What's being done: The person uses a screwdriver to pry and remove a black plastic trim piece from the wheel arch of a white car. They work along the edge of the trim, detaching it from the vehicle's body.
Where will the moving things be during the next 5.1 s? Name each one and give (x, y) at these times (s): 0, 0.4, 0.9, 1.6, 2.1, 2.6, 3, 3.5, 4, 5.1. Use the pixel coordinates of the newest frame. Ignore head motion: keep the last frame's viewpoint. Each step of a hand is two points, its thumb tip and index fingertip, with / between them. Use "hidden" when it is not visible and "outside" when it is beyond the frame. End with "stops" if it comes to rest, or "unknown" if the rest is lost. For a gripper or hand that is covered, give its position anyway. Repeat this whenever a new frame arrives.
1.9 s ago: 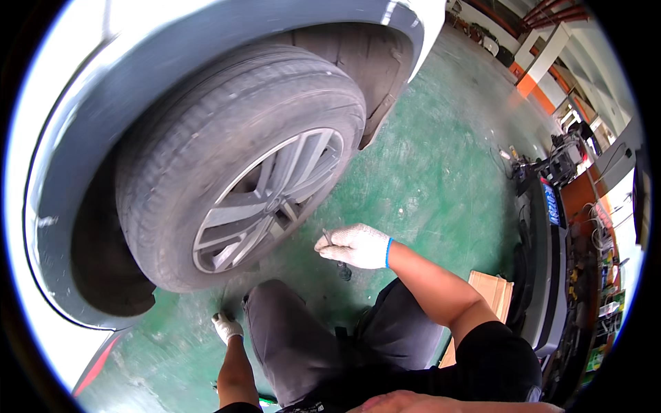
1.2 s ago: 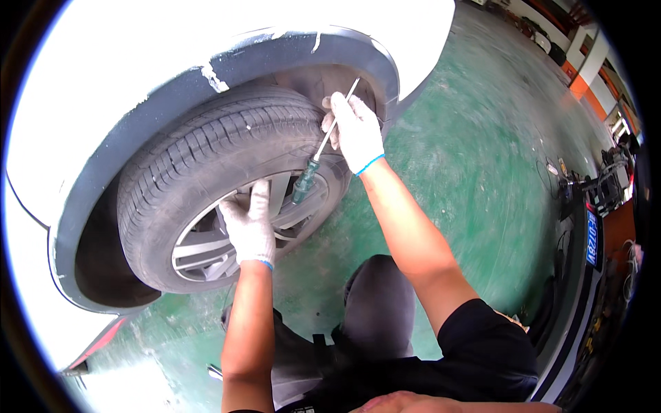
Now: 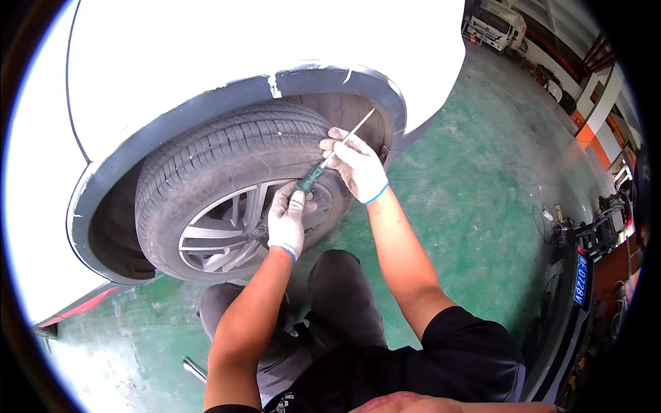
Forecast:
green-handled screwdriver: (334, 153) (336, 155) (334, 158) (337, 158) (338, 157) (335, 158) (337, 158) (337, 157) (339, 159) (344, 161)
left hand: (299, 192)/(300, 185) (300, 188)/(305, 190) (292, 187)/(305, 197) (298, 183)/(308, 186) (302, 184)/(307, 186) (294, 181)/(307, 189) (300, 183)/(307, 180) (302, 186)/(303, 185) (305, 186)/(314, 189) (316, 191)/(322, 191)
right hand: (340, 144)/(333, 133) (342, 145)/(335, 139) (328, 162)/(328, 147) (343, 147)/(335, 143) (347, 145)/(339, 143) (345, 141)/(338, 141) (345, 141)/(342, 140) (343, 141)/(341, 138) (350, 140)/(343, 136) (354, 139)/(353, 139)

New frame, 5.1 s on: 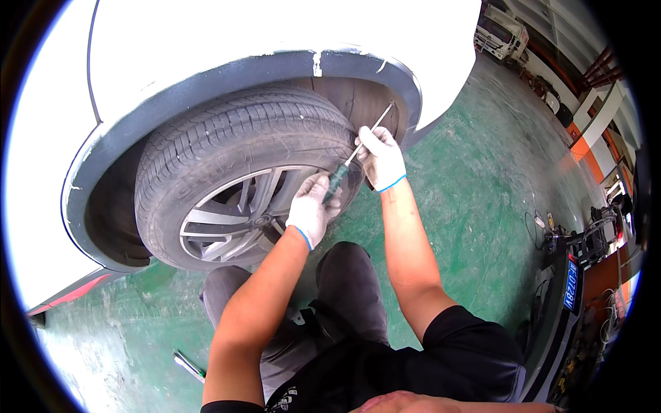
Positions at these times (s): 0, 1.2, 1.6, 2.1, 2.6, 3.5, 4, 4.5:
green-handled screwdriver: (356, 152) (338, 151) (338, 155) (338, 198) (346, 193) (357, 187) (283, 228) (214, 188)
left hand: (327, 180)/(333, 180) (313, 170)/(309, 165) (315, 171)/(309, 167) (312, 190)/(302, 180) (164, 249)/(166, 243) (203, 317)/(205, 320) (180, 245)/(183, 236) (209, 158)/(220, 169)
right hand: (368, 131)/(366, 130) (392, 102)/(384, 102) (390, 108)/(381, 109) (336, 136)/(329, 137) (275, 187)/(275, 167) (348, 131)/(351, 120) (243, 162)/(231, 146) (246, 205)/(244, 188)

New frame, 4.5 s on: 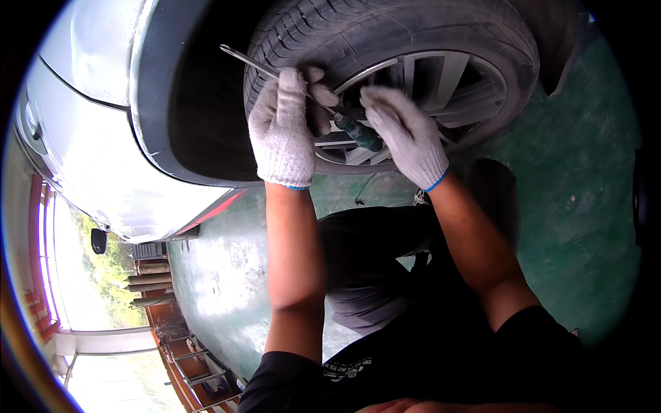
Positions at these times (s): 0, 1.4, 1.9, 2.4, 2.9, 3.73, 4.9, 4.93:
green-handled screwdriver: (310, 101) (308, 77) (318, 80) (313, 83) (319, 80) (319, 77) (308, 86) (307, 83)
left hand: (287, 70)/(318, 76) (300, 65)/(316, 69) (357, 78)/(341, 92) (358, 96)/(347, 94) (362, 100)/(345, 92) (365, 97)/(340, 85) (207, 51)/(220, 27) (206, 53)/(217, 29)
right hand: (369, 112)/(368, 89) (363, 123)/(362, 93) (391, 113)/(377, 97) (389, 109)/(377, 126) (390, 110)/(374, 108) (400, 100)/(376, 115) (379, 115)/(378, 107) (380, 112)/(376, 103)

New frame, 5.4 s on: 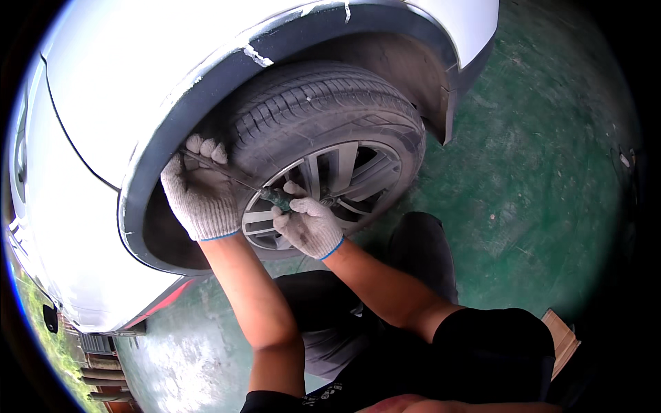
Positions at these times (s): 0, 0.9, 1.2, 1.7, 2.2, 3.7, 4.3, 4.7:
green-handled screwdriver: (244, 183) (248, 185) (245, 188) (258, 190) (286, 198) (266, 202) (268, 192) (255, 165)
left hand: (170, 156)/(182, 140) (172, 153)/(181, 138) (172, 156)/(182, 139) (178, 153)/(183, 139) (176, 147)/(183, 144) (316, 305)/(314, 308) (302, 285)/(299, 285) (304, 282)/(294, 282)
right hand: (300, 191)/(287, 186) (298, 192)/(285, 204) (296, 196)/(284, 193) (310, 201)/(305, 196) (337, 204)/(331, 200) (264, 104)/(256, 95) (270, 92)/(260, 86) (251, 134)/(244, 127)

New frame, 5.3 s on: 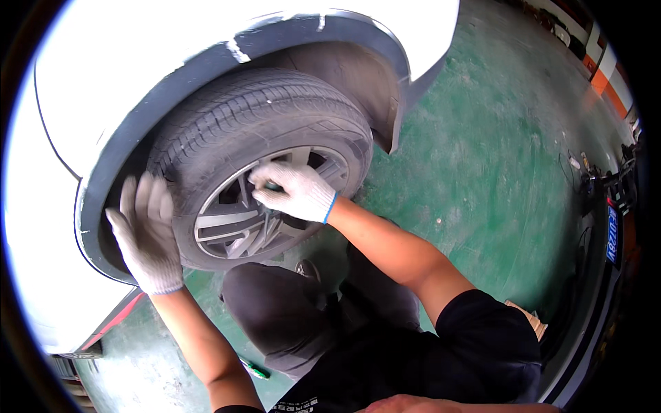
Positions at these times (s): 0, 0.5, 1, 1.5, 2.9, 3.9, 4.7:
green-handled screwdriver: (268, 210) (338, 277) hidden hidden (338, 267) stops
flat metal pry tool: (250, 370) (250, 370) (250, 370) (250, 370) (250, 370) (252, 375) (271, 375)
left hand: (110, 217)/(130, 185) (129, 202)/(135, 186) (180, 340)/(180, 331) (258, 374)/(262, 373) (263, 361)/(264, 363) (266, 366)/(273, 372) (277, 363)/(277, 363)
right hand: (259, 197)/(256, 181) (329, 249)/(328, 247) (329, 249)/(330, 248) (317, 245)/(319, 243) (219, 111)/(211, 106) (249, 112)/(246, 104) (235, 134)/(228, 128)

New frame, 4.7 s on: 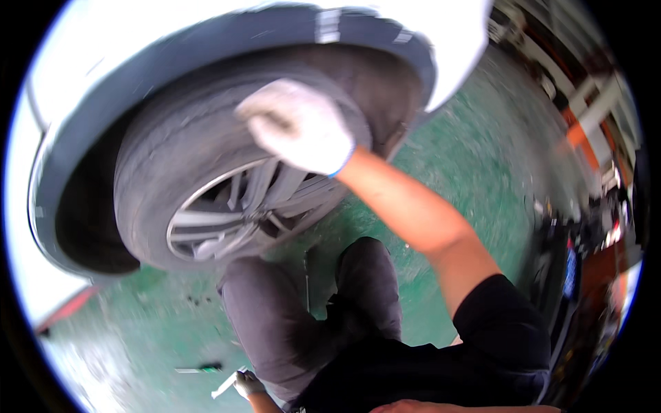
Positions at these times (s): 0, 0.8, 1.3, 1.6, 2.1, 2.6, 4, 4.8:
flat metal pry tool: (228, 383) (401, 174) (446, 156) (449, 154) (442, 154) (379, 167) (373, 158) (361, 159)
left hand: (234, 370)/(233, 369) (376, 203)/(365, 189) (398, 84)/(397, 80) (396, 81)/(395, 75) (388, 82)/(385, 80) (389, 97)/(388, 98) (394, 108)/(397, 106) (396, 112)/(398, 109)
right hand: (258, 122)/(249, 113) (394, 165)/(392, 146) (437, 125)/(430, 124) (440, 124)/(431, 127) (439, 123)/(421, 127) (401, 130)/(385, 137) (396, 113)/(392, 128) (395, 118)/(387, 129)

